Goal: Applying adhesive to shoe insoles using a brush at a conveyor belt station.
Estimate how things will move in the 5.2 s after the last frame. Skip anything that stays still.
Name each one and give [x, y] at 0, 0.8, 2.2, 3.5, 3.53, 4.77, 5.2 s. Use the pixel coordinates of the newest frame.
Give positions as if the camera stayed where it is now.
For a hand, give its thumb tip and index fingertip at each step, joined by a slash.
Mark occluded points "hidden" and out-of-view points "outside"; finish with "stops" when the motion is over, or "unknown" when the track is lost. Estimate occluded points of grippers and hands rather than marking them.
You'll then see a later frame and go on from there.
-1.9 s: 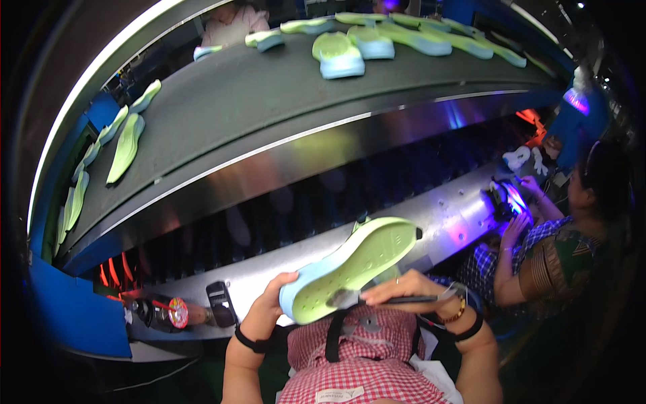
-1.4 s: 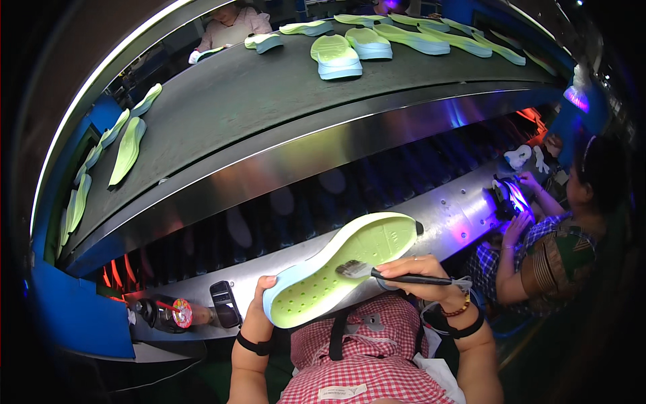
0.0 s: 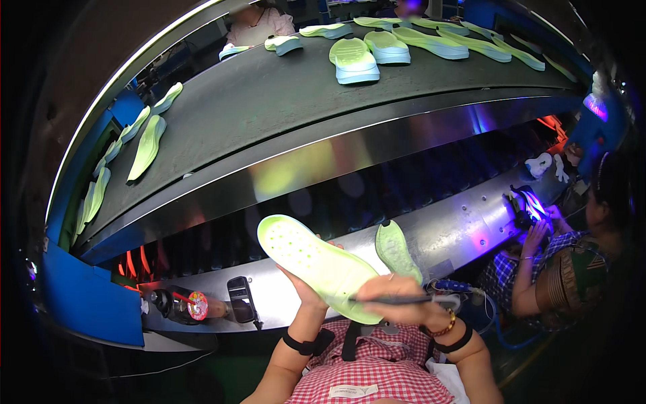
black-handled glue brush: [392, 299] [378, 312] [371, 292] [372, 285] [374, 285] [402, 280] [387, 280]
green and blue shoe sole: [320, 268] [315, 268] [309, 268] [318, 266] [321, 265] [306, 249] [317, 228]
left hand: [279, 262]/[320, 239] [264, 267]/[299, 238] [261, 272]/[292, 243] [264, 264]/[289, 234] [265, 265]/[290, 235] [255, 254]/[303, 215] [286, 278]/[328, 236]
right hand: [366, 315]/[360, 306] [361, 323]/[352, 312] [364, 303]/[359, 289] [363, 294]/[358, 282] [364, 294]/[359, 282] [395, 287]/[391, 273] [388, 289]/[380, 279]

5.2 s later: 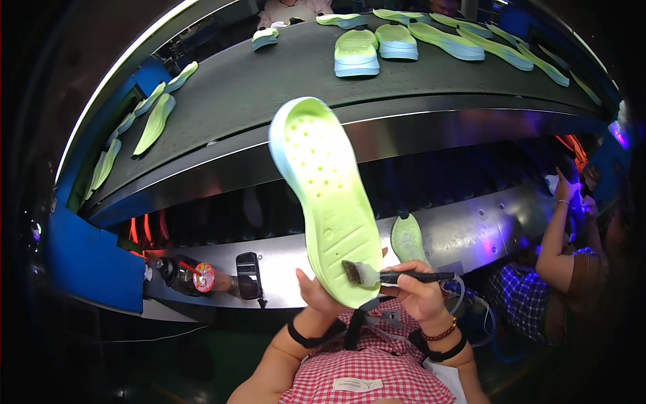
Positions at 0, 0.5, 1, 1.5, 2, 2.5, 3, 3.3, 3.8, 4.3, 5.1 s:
black-handled glue brush: [398, 276] [402, 283] [400, 302] [415, 305] [429, 286] [420, 261] [436, 267] [429, 260] [437, 261] [437, 253] [384, 270]
green and blue shoe sole: [328, 202] [348, 197] [388, 220] [389, 271] [373, 270] [377, 255] [285, 167] [186, 102] stops
green and blue shoe sole: [356, 53] [356, 53] [356, 53] [356, 53] [356, 53] [356, 53] [356, 53] [356, 53] [321, 90] [317, 253] [366, 254]
left hand: [287, 259]/[338, 220] [302, 243]/[344, 222] [328, 234]/[362, 232] [353, 260]/[370, 268] [333, 266]/[350, 273] [343, 264]/[364, 263] [226, 214]/[258, 195] [255, 97]/[249, 84] [315, 111]/[297, 99] [296, 263]/[339, 250] [336, 240]/[371, 234]
right hand: [397, 286]/[390, 274] [389, 298]/[384, 283] [396, 314]/[386, 307] [416, 306]/[398, 307] [430, 294]/[416, 287] [417, 259]/[412, 251] [441, 276]/[436, 263] [427, 264]/[426, 250] [432, 266]/[434, 253] [433, 256]/[431, 246] [382, 273]/[381, 264]

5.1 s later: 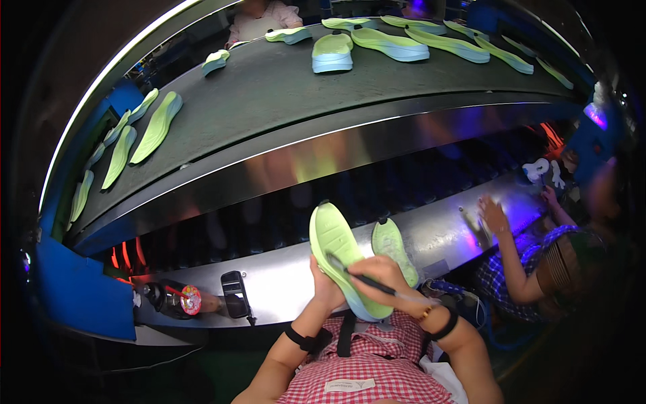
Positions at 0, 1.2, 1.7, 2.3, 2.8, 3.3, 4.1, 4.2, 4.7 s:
black-handled glue brush: [361, 278] [388, 288] [393, 286] [389, 318] [401, 308] [406, 300] [375, 287] [381, 314] [393, 289]
green and blue shoe sole: [345, 263] [298, 243] [290, 237] [364, 221] [379, 275] [357, 282] [338, 272] [323, 265] [316, 263]
left hand: [311, 253]/[346, 243] [252, 257]/[302, 222] [244, 257]/[296, 216] [312, 268]/[344, 251] [340, 278]/[364, 279] [291, 277]/[319, 276] [291, 258]/[333, 243] [278, 258]/[316, 238] [264, 256]/[305, 227]
right hand: [360, 281]/[357, 273] [381, 298]/[374, 286] [387, 295]/[378, 282] [381, 323]/[369, 313] [404, 314]/[391, 311] [411, 309]/[401, 301] [375, 294]/[372, 284] [376, 314]/[371, 307] [377, 308]/[371, 298]

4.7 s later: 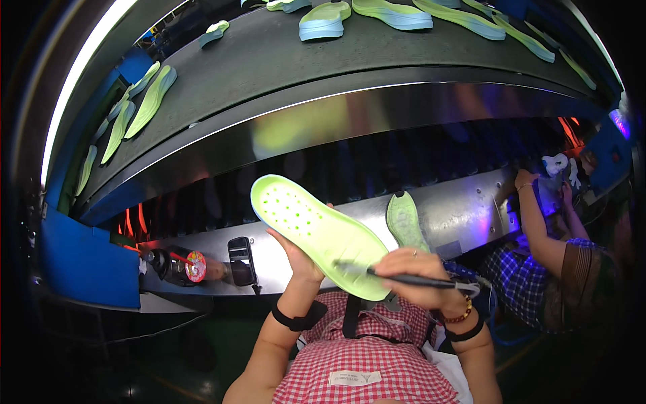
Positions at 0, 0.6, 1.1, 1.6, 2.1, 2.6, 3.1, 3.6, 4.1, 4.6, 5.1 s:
black-handled glue brush: [399, 277] [405, 272] [390, 283] [396, 308] [411, 301] [436, 279] [399, 245] [411, 212] [418, 223] [403, 195] [373, 242]
green and blue shoe sole: [321, 237] [305, 211] [325, 176] [349, 172] [394, 249] [379, 247] [390, 224] [368, 225] [369, 206] [371, 216] [359, 212]
left hand: [267, 229]/[312, 199] [242, 219]/[305, 181] [288, 237]/[335, 204] [300, 213]/[341, 196] [357, 246]/[375, 253] [341, 246]/[357, 252] [350, 232]/[366, 233] [343, 232]/[356, 231] [333, 216]/[362, 214] [345, 225]/[371, 221] [338, 226]/[357, 226]
right hand: [380, 296]/[375, 285] [402, 286]/[394, 271] [385, 293]/[378, 277] [386, 312]/[377, 301] [417, 300]/[397, 301] [434, 278]/[419, 274] [388, 252]/[384, 244] [393, 219]/[396, 214] [412, 230]/[406, 216] [397, 199]/[398, 187] [376, 246]/[372, 230]

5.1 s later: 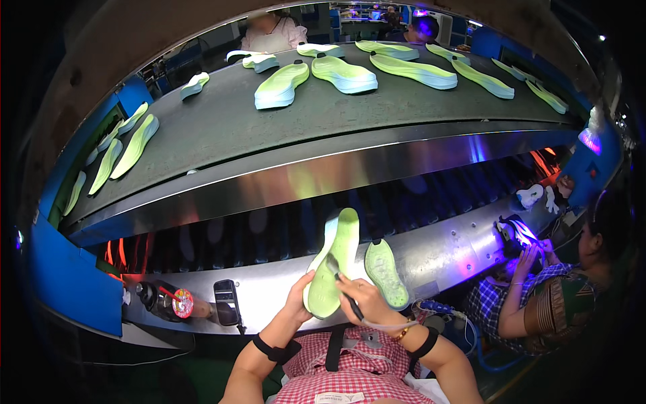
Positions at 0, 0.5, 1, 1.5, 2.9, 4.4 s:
black-handled glue brush: [345, 289] [387, 266] [385, 303] [404, 282] [393, 279] [396, 281]
green and blue shoe sole: [332, 263] [339, 262] [343, 264] [177, 131] [156, 142] [156, 142]
green and blue shoe sole: [281, 85] [281, 85] [281, 85] [281, 85] [407, 85] [361, 283]
left hand: [313, 274]/[331, 274] [306, 272]/[332, 267] [306, 281]/[324, 273] [142, 179]/[168, 152] [387, 111]/[379, 108] [322, 271]/[359, 268]
right hand: [348, 292]/[344, 279] [406, 256]/[385, 260] [412, 288]/[393, 295] [437, 275]/[418, 277] [413, 280]/[400, 277] [391, 285]/[386, 276]

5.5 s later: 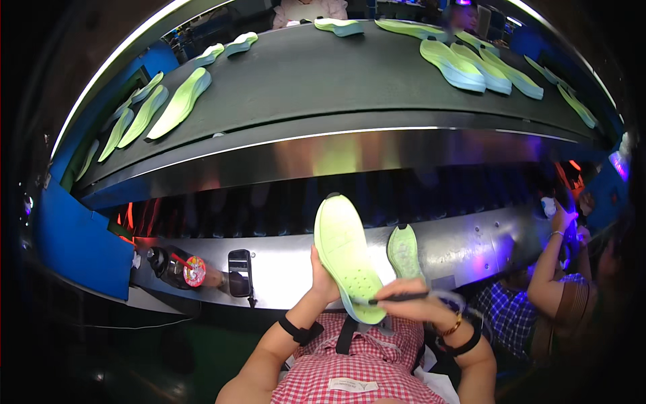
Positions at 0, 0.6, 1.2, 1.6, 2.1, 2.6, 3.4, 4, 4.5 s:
black-handled glue brush: [394, 297] [393, 285] [404, 314] [415, 286] [412, 287] [407, 292] [422, 294] [431, 285] [407, 285]
green and blue shoe sole: [346, 259] [362, 261] [329, 237] [326, 229] [323, 223] [390, 213] [388, 270] [373, 265] [366, 274]
left hand: [315, 243]/[354, 237] [322, 243]/[365, 235] [279, 242]/[334, 213] [269, 238]/[326, 205] [264, 235]/[325, 200] [337, 257]/[364, 243] [350, 265]/[362, 270] [295, 261]/[319, 263] [327, 246]/[376, 245]
right hand: [383, 305]/[378, 297] [384, 295]/[378, 283] [393, 315]/[389, 305] [406, 298]/[403, 284] [401, 302]/[396, 290] [399, 308]/[394, 295] [424, 312]/[413, 304] [426, 299]/[424, 288] [400, 288]/[400, 278]

